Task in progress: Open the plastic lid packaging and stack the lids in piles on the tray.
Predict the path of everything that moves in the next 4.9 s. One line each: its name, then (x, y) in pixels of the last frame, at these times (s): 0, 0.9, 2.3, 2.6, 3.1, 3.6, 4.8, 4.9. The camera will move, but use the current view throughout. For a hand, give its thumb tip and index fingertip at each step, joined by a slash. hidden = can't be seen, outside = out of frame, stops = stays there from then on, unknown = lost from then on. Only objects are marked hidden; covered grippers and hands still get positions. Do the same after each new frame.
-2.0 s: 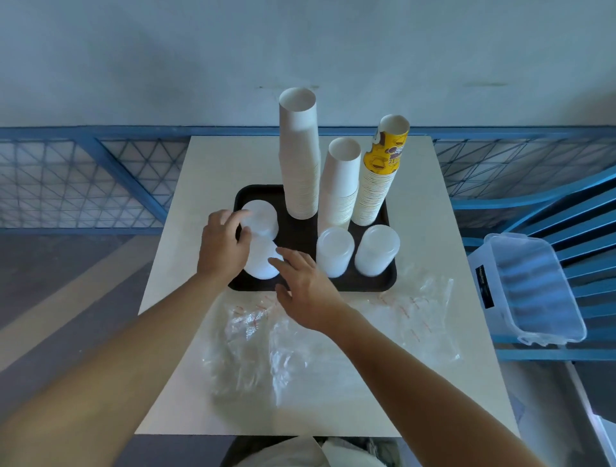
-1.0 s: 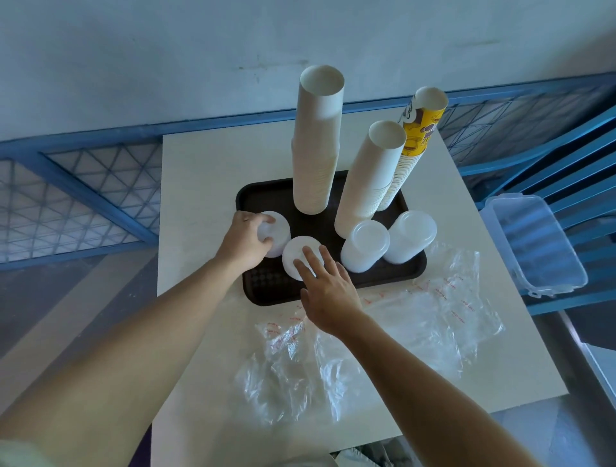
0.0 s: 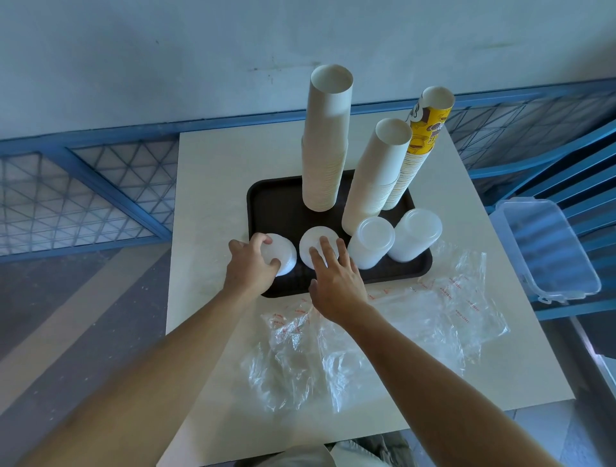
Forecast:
left hand: (275, 260)/(267, 241) (287, 243)/(264, 235) (284, 251)/(259, 243) (298, 252)/(276, 222) (287, 257)/(274, 229) (291, 256)/(275, 227) (331, 263)/(328, 240) (332, 262)/(328, 240)
right hand: (314, 279)/(314, 246) (318, 280)/(318, 246) (320, 281)/(319, 246) (322, 280)/(320, 245) (323, 281)/(322, 245) (323, 283)/(323, 247) (381, 254)/(372, 234) (383, 252)/(375, 232)

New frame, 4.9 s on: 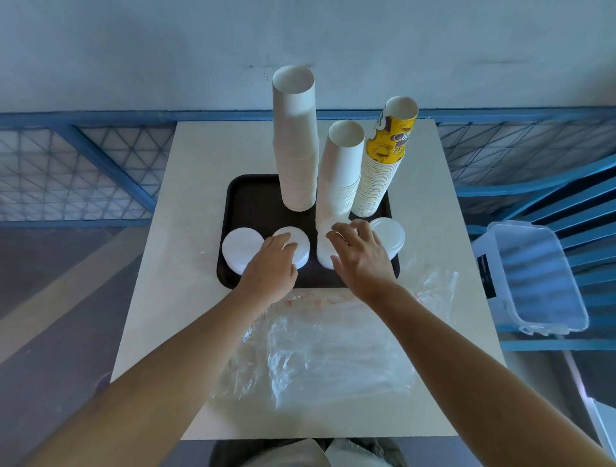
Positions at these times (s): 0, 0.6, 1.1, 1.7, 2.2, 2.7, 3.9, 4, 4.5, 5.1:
tall stack of large white paper cups: (295, 143) (295, 143) (295, 143) (295, 143) (295, 143) (295, 143) (257, 150) (258, 150) (250, 154) (254, 157)
left hand: (292, 261)/(293, 239) (334, 258)/(329, 220) (346, 253)/(339, 235) (346, 257)/(333, 234) (338, 194)/(308, 150) (304, 148)/(254, 91) (272, 160)/(242, 129) (272, 161)/(244, 130) (265, 167)/(234, 134) (269, 163)/(238, 130)
right hand: (344, 256)/(336, 236) (382, 258)/(381, 228) (378, 259)/(376, 231) (374, 262)/(376, 229) (410, 195)/(433, 159) (405, 131)/(404, 97) (235, 117)/(238, 75) (237, 116)/(240, 74) (224, 128)/(225, 69) (325, 167)/(319, 117)

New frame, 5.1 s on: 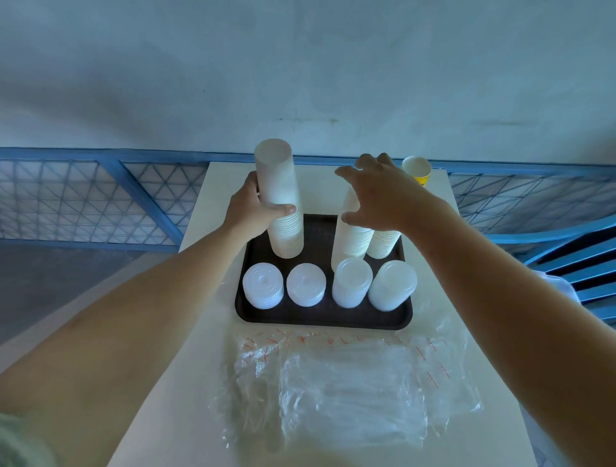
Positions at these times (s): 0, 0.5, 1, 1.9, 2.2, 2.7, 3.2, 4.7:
stack of narrow white paper cups: (353, 229) (348, 224) (335, 212) (334, 208) (339, 205) (343, 208) (342, 209) (335, 207)
left hand: (294, 207)/(268, 177) (294, 207)/(269, 174) (293, 208)/(270, 175) (299, 213)/(263, 163) (297, 160)/(264, 120) (350, 194)/(358, 151) (342, 192)/(354, 157) (359, 187)/(364, 142)
right hand: (346, 216)/(342, 172) (353, 212)/(343, 182) (336, 195)/(330, 165) (331, 189)/(320, 141) (378, 155)/(382, 109) (390, 194)/(412, 145) (392, 195)/(404, 158) (417, 192)/(427, 155)

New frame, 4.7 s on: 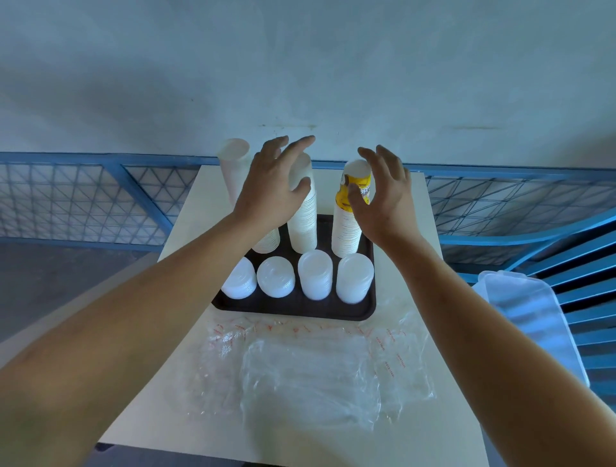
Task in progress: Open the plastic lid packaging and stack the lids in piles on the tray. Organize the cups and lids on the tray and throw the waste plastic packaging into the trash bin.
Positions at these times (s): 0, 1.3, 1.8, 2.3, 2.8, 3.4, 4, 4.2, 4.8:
clear plastic packaging bags: (310, 374) (296, 371) (297, 371) (292, 370) (299, 372) (305, 375) (305, 374) (299, 373) (284, 383)
left hand: (304, 180)/(307, 141) (236, 390)/(238, 358) (239, 389)/(238, 354) (234, 384)/(233, 359) (249, 414)/(244, 378) (267, 404)/(280, 371) (267, 401)/(284, 369) (268, 402)/(282, 370) (268, 365)/(270, 359)
right hand: (356, 186)/(365, 152) (293, 380)/(292, 335) (295, 377)/(299, 340) (287, 384)/(297, 337) (298, 375)/(305, 330) (339, 349)/(341, 336) (343, 346)/(350, 331) (290, 372)/(289, 356) (288, 379)/(278, 360)

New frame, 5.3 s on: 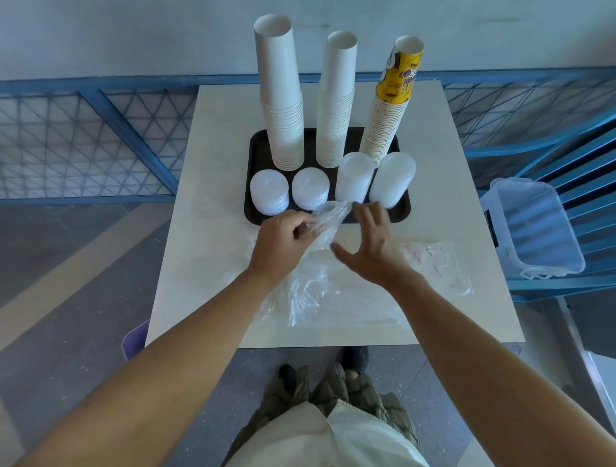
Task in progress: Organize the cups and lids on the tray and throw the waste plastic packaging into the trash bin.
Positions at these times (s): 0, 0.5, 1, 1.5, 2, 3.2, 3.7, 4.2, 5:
clear plastic packaging bags: (332, 270) (332, 270) (339, 269) (344, 278) (345, 280) (332, 279) (336, 275) (326, 273) (315, 272)
left hand: (322, 223)/(313, 226) (320, 222)/(320, 224) (306, 234)/(315, 226) (315, 303)/(309, 282) (323, 303)/(317, 323) (294, 273)/(284, 287) (302, 275)/(290, 279) (285, 284)/(278, 272) (311, 275)/(271, 262)
right hand: (337, 240)/(353, 208) (339, 238)/(348, 207) (385, 231)/(373, 219) (372, 285)/(371, 262) (332, 274)/(332, 236) (321, 294)/(326, 262) (323, 294)/(329, 261) (321, 291)/(328, 255) (341, 302)/(342, 272)

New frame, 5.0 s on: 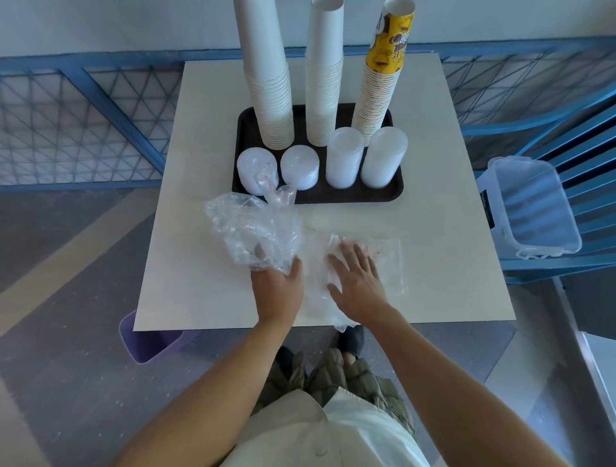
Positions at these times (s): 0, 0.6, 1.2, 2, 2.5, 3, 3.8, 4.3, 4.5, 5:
clear plastic packaging bags: (303, 252) (338, 259) (338, 265) (335, 269) (334, 269) (338, 248) (329, 243) (328, 240) (326, 238) (320, 233)
left hand: (298, 254)/(257, 241) (330, 282)/(325, 238) (329, 273)/(325, 251) (310, 268)/(298, 251) (322, 261)/(312, 264) (326, 253)/(324, 252) (331, 237)/(334, 228) (339, 224)/(340, 208) (340, 228)/(318, 202) (316, 224)/(316, 220)
right hand: (330, 282)/(331, 252) (419, 253)/(422, 229) (340, 273)/(342, 245) (344, 279)/(352, 248) (352, 273)/(350, 241) (335, 241)/(367, 222) (358, 226)/(341, 235) (335, 223)/(331, 218) (335, 223)/(332, 220) (333, 211)/(332, 208)

